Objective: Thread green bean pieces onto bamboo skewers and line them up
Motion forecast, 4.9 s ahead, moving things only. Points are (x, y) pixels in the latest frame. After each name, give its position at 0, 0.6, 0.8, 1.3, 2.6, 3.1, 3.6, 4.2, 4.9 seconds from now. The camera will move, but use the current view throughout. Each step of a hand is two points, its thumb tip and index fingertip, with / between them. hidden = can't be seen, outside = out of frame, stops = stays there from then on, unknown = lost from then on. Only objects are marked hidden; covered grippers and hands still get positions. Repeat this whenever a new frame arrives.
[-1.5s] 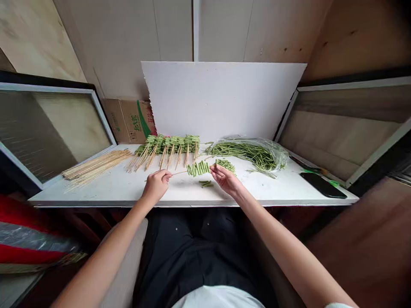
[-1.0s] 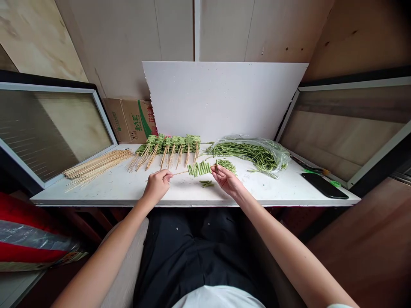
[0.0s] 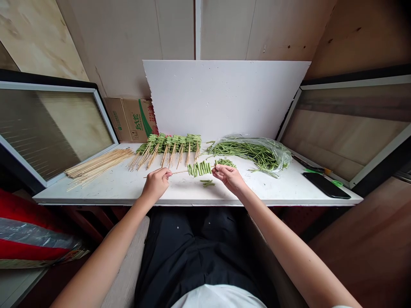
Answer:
green bean piece: hidden hidden hidden hidden (205, 182) (206, 181) (212, 168) (215, 167) (215, 166)
right hand: (217, 166)/(216, 167) (220, 161)/(220, 164) (220, 161)/(219, 163) (219, 163)/(218, 165) (210, 180)/(204, 177) (210, 180)/(205, 181) (215, 168)/(214, 166) (218, 165)/(214, 165) (218, 165)/(215, 164)

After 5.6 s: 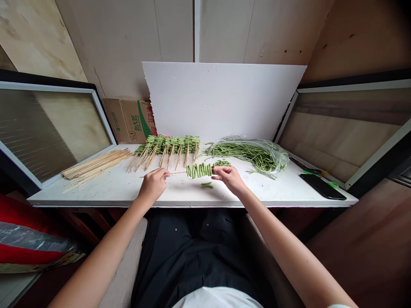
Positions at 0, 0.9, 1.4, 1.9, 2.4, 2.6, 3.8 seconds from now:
bamboo skewer loaded with green beans: (191, 172) (189, 172) (187, 170) (186, 170) (192, 172) (193, 171) (202, 167)
green bean piece: hidden hidden hidden (205, 185) (213, 170) (215, 169) (220, 162)
left hand: (162, 176)/(169, 178) (161, 176)/(168, 177) (161, 174)/(167, 176) (161, 174)/(166, 176) (168, 177)/(172, 180) (170, 176)/(174, 179) (175, 181)/(179, 184)
right hand: (215, 169)/(213, 170) (212, 170)/(212, 172) (211, 175)/(208, 172) (208, 184)/(206, 184) (208, 171)/(206, 175) (210, 171)/(208, 174) (206, 173)/(207, 172)

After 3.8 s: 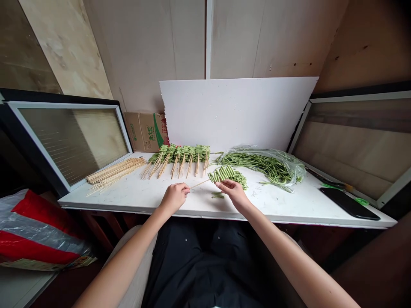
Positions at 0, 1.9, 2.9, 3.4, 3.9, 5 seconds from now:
bamboo skewer loaded with green beans: (213, 177) hidden (154, 158) stops
right hand: (218, 183)/(218, 182) (211, 191)/(211, 192) (223, 187)/(224, 188) (223, 183)/(225, 184) (224, 183)/(226, 184) (227, 187)/(228, 188)

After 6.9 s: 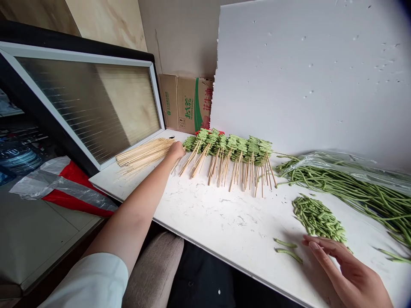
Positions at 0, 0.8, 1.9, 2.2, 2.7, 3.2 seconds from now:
green bean piece: (285, 243) (285, 243) (285, 243) (285, 243) (284, 240) (293, 238)
right hand: (312, 248)/(305, 243) (314, 247)/(307, 244) (316, 249)/(309, 240) (305, 252)/(295, 235) (300, 253)/(294, 245) (307, 253)/(302, 246)

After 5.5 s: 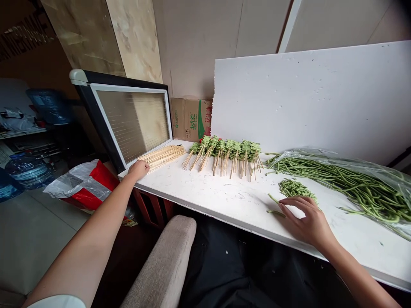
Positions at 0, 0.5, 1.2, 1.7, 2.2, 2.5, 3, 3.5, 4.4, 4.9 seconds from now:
bare bamboo skewer: hidden hidden (190, 142) (268, 194) (274, 202) (284, 202) (270, 183) (280, 191) (277, 195) (278, 195)
green bean piece: (275, 200) (275, 200) (300, 182) (308, 189) (294, 194) (288, 197) (318, 194) (339, 187) stops
right hand: (280, 206)/(280, 204) (281, 207)/(280, 205) (302, 190)/(298, 181) (312, 193)/(299, 188) (296, 198)/(289, 192) (291, 202)/(286, 196) (326, 194)/(311, 193) (343, 192)/(337, 186) (346, 191)/(333, 186) (348, 192)/(336, 187)

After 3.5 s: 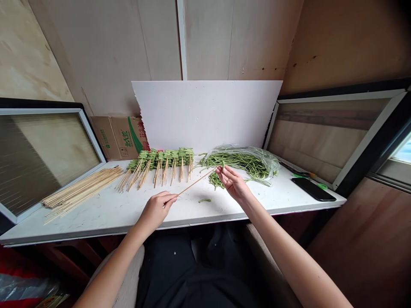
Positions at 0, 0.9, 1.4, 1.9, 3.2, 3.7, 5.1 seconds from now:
left hand: (176, 198)/(180, 199) (176, 199)/(181, 200) (177, 201)/(181, 202) (177, 200)/(183, 199) (178, 202)/(183, 203) (180, 200)/(181, 201) (184, 203)/(184, 206)

